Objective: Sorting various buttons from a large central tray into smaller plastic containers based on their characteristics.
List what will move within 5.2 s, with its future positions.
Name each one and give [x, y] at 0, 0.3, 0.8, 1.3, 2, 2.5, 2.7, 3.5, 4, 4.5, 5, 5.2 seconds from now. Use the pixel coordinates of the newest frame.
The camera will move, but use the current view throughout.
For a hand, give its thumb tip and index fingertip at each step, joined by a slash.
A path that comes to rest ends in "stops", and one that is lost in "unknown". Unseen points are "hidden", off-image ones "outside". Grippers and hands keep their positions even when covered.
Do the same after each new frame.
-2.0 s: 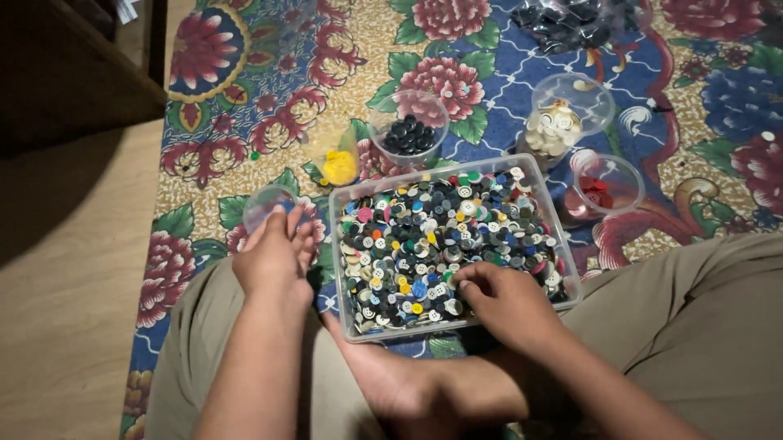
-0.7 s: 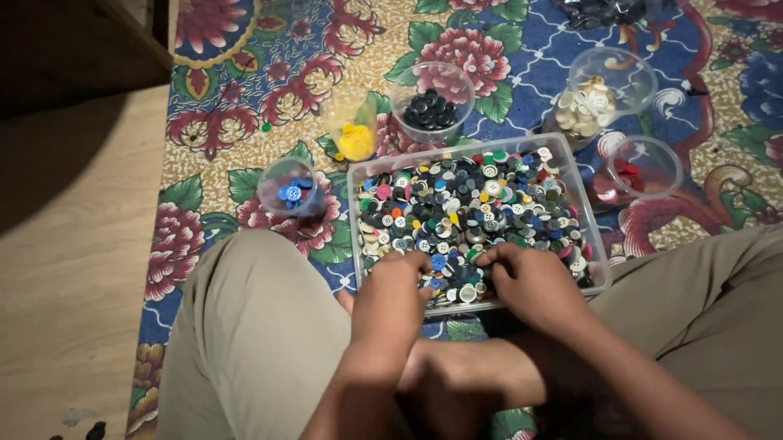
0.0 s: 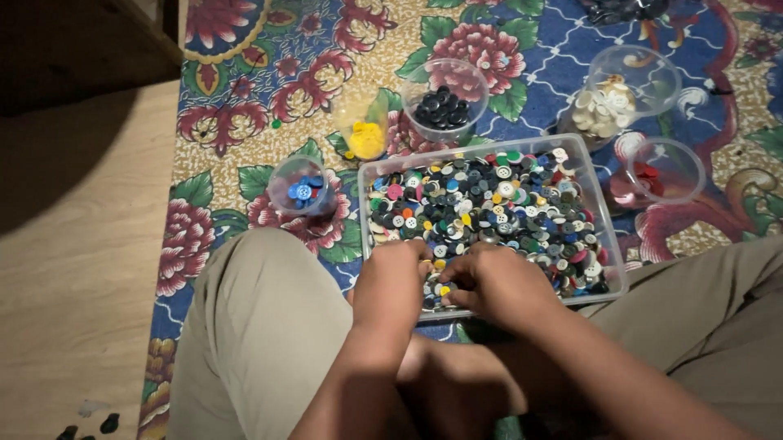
small yellow button: [444, 291] [449, 285] [463, 268] [406, 155] hidden hidden hidden hidden hidden hidden hidden hidden
blue four-hole button: [473, 269] [473, 269] [473, 269] [473, 269] [473, 269] [473, 269] [473, 269] [489, 287] hidden hidden hidden hidden
left hand: [424, 268]/[428, 263] [425, 261]/[435, 254] [458, 264]/[459, 252] [391, 152]/[394, 155] [441, 251]/[445, 265] [432, 302]/[440, 288] [432, 298]/[444, 294] [435, 292]/[432, 292] [361, 234]/[368, 226] [375, 199]/[366, 176] [422, 263]/[428, 239] [413, 289]/[407, 257]
right hand: [455, 298]/[452, 288] [457, 287]/[453, 284] [474, 277]/[469, 245] [486, 264]/[474, 238] [481, 289]/[458, 293] [498, 290]/[476, 278] [525, 273]/[504, 254] [487, 285]/[490, 275] [481, 268]/[486, 266] [506, 281]/[525, 253] [482, 274]/[458, 253] [578, 275]/[591, 280]

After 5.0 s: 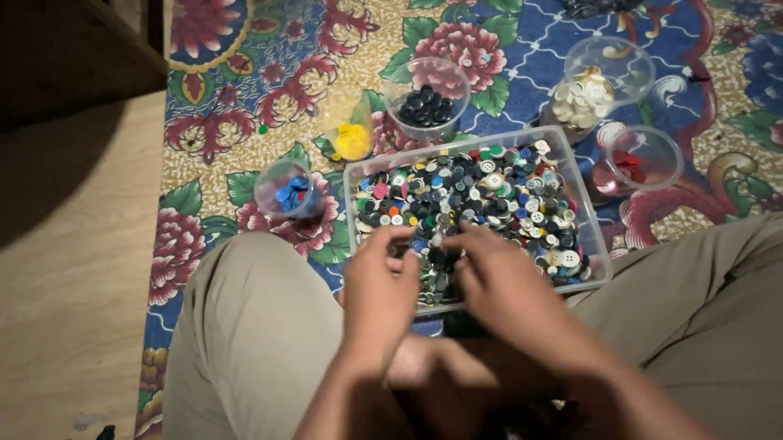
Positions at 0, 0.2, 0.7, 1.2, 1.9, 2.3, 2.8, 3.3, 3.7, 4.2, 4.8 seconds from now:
large cream button: hidden hidden hidden hidden hidden hidden [510, 276] [533, 208] [596, 97] hidden hidden
left hand: [409, 256]/[414, 234] [401, 283]/[395, 253] [450, 287]/[406, 253] [458, 258]/[412, 242] [435, 231]/[413, 211] [438, 258]/[444, 243] [460, 283]/[464, 276] [460, 286]/[466, 277] [457, 285]/[464, 278] [457, 287]/[464, 279] [432, 237]/[411, 189]
right hand: [467, 265]/[444, 247] [560, 265]/[574, 269] [500, 280]/[519, 259] [486, 259]/[500, 254] [547, 210]/[513, 178] [527, 253]/[515, 240] [516, 273]/[515, 271] [546, 218]/[534, 215] [612, 106]/[600, 110] [526, 223]/[528, 201] [524, 257]/[513, 226]

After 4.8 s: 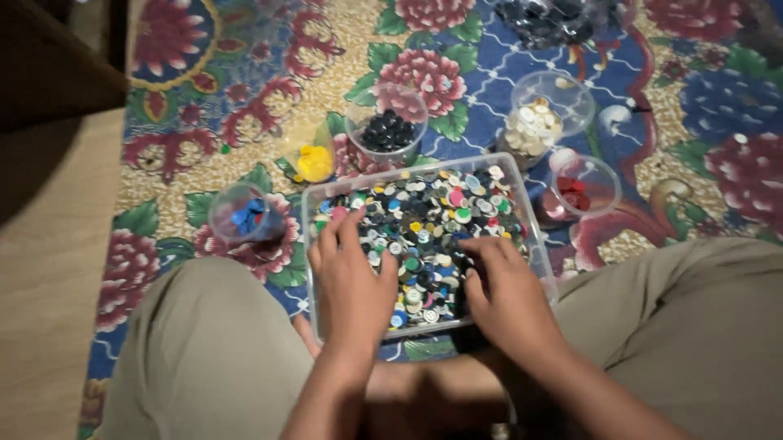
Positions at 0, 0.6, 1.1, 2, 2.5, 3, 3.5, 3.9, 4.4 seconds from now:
left hand: [385, 258]/[363, 210] [401, 280]/[403, 261] [383, 283]/[389, 251] [377, 284]/[340, 245] [431, 288]/[412, 247] [426, 308]/[387, 271] [409, 274]/[401, 237] [400, 320]/[399, 296] [360, 288]/[363, 278]
right hand: [475, 278]/[465, 246] [486, 285]/[467, 262] [484, 288]/[464, 266] [473, 262]/[471, 255] [435, 269]/[422, 257] [449, 280]/[442, 267] [470, 297]/[461, 279] [444, 304]/[435, 302] [447, 296]/[427, 280]

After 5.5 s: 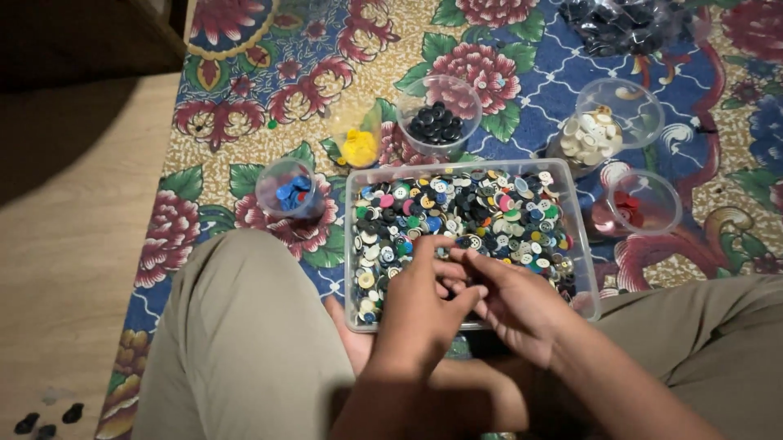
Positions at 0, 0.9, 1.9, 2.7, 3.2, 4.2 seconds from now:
left hand: [476, 295]/[456, 245] [445, 299]/[436, 257] [450, 305]/[445, 259] [435, 283]/[424, 270] [415, 287]/[423, 273] [409, 288]/[411, 272]
right hand: [477, 255]/[453, 259] [483, 125]/[481, 118] [478, 291]/[458, 262] [488, 312]/[476, 291] [488, 295]/[482, 283] [525, 276]/[507, 268]

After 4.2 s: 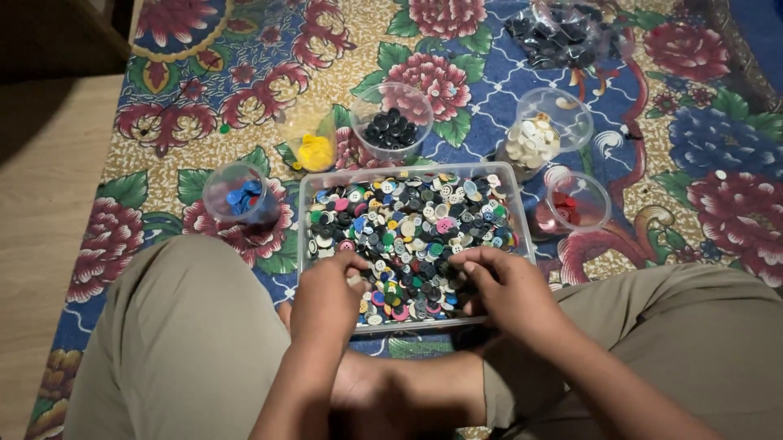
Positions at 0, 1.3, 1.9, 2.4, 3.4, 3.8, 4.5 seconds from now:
black button: hidden hidden hidden hidden hidden [391, 264] [410, 147]
left hand: [363, 288]/[365, 273] [394, 273]/[398, 261] [366, 289]/[367, 281] [366, 288]/[365, 290] [372, 269]/[374, 265] [388, 274]/[386, 272] [379, 264]/[380, 259]
right hand: [469, 269]/[454, 264] [426, 264]/[413, 267] [434, 258]/[427, 258] [415, 284]/[409, 274] [392, 259]/[378, 267] [406, 267]/[393, 267] [429, 140]/[418, 142]

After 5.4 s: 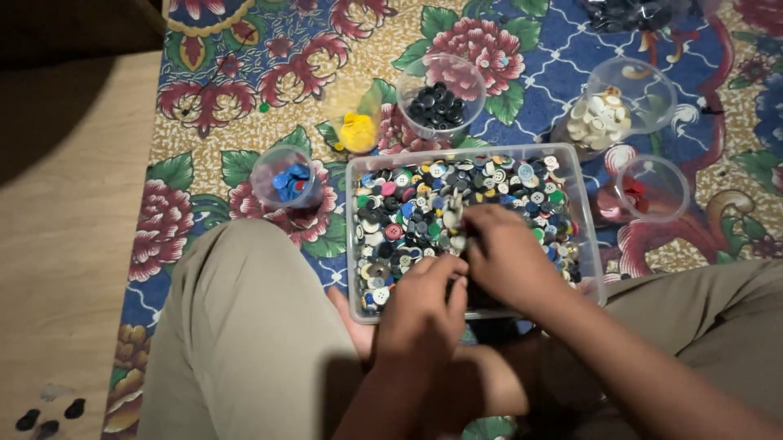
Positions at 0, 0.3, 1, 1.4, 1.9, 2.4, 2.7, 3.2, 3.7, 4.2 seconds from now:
left hand: [460, 288]/[465, 270] [422, 289]/[433, 274] [403, 304]/[425, 280] [414, 292]/[428, 276] [459, 250]/[471, 229] [443, 273]/[446, 241] [438, 287]/[443, 250] [444, 282]/[455, 267] [439, 286]/[440, 264] [429, 288]/[428, 262]
right hand: [477, 246]/[464, 218] [479, 304]/[453, 273] [499, 216]/[514, 213] [492, 214]/[499, 213] [495, 229]/[494, 220] [543, 203]/[527, 193] [495, 236]/[483, 208] [548, 238]/[524, 238] [524, 229]/[515, 213] [484, 235]/[485, 225]

